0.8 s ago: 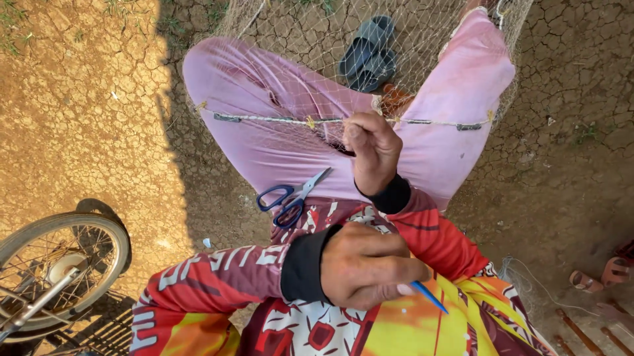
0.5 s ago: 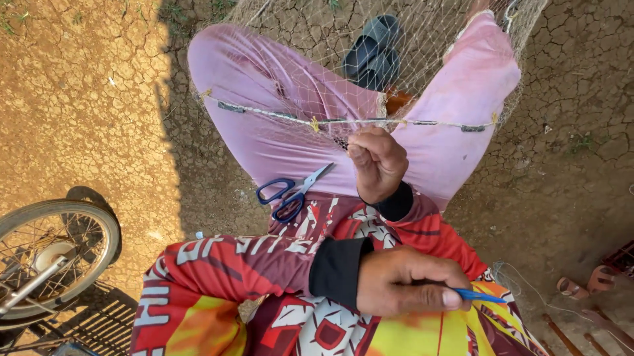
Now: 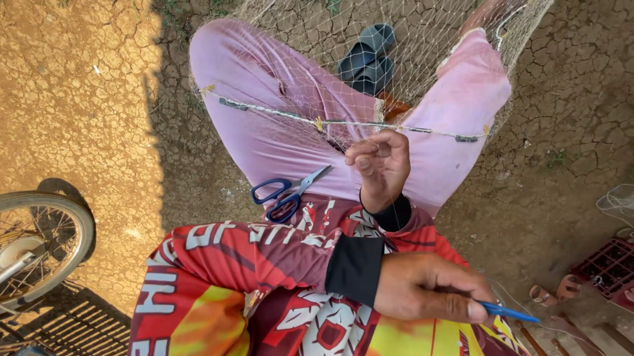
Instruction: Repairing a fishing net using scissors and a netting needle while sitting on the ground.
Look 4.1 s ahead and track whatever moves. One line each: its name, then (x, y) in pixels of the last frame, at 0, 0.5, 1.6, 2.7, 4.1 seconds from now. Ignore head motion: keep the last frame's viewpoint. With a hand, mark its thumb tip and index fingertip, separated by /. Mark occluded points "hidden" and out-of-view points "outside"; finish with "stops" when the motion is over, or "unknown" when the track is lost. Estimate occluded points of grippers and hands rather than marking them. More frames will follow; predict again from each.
blue netting needle: (490, 309) (534, 349) (372, 126) (385, 321) (329, 95)
left hand: (473, 315)/(485, 322) (505, 349)/outside (388, 144)/(405, 128) (395, 308)/(402, 313) (348, 109)/(345, 109)
right hand: (360, 161)/(375, 139) (370, 164)/(378, 136) (408, 133)/(380, 123) (362, 129)/(359, 119) (382, 108)/(377, 101)

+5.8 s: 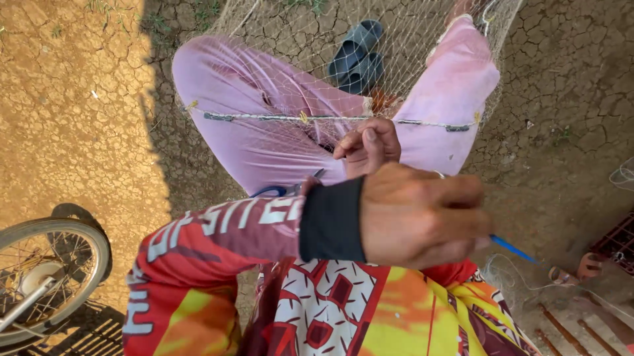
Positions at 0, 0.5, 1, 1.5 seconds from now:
blue netting needle: (495, 240) (309, 109) stops
left hand: (369, 147)/(374, 142) (331, 114)/(330, 103) (340, 117)/(341, 106) (338, 110)/(341, 90)
right hand: (354, 136)/(353, 130) (371, 136)/(368, 131) (373, 135)/(368, 138) (372, 136)/(366, 139)

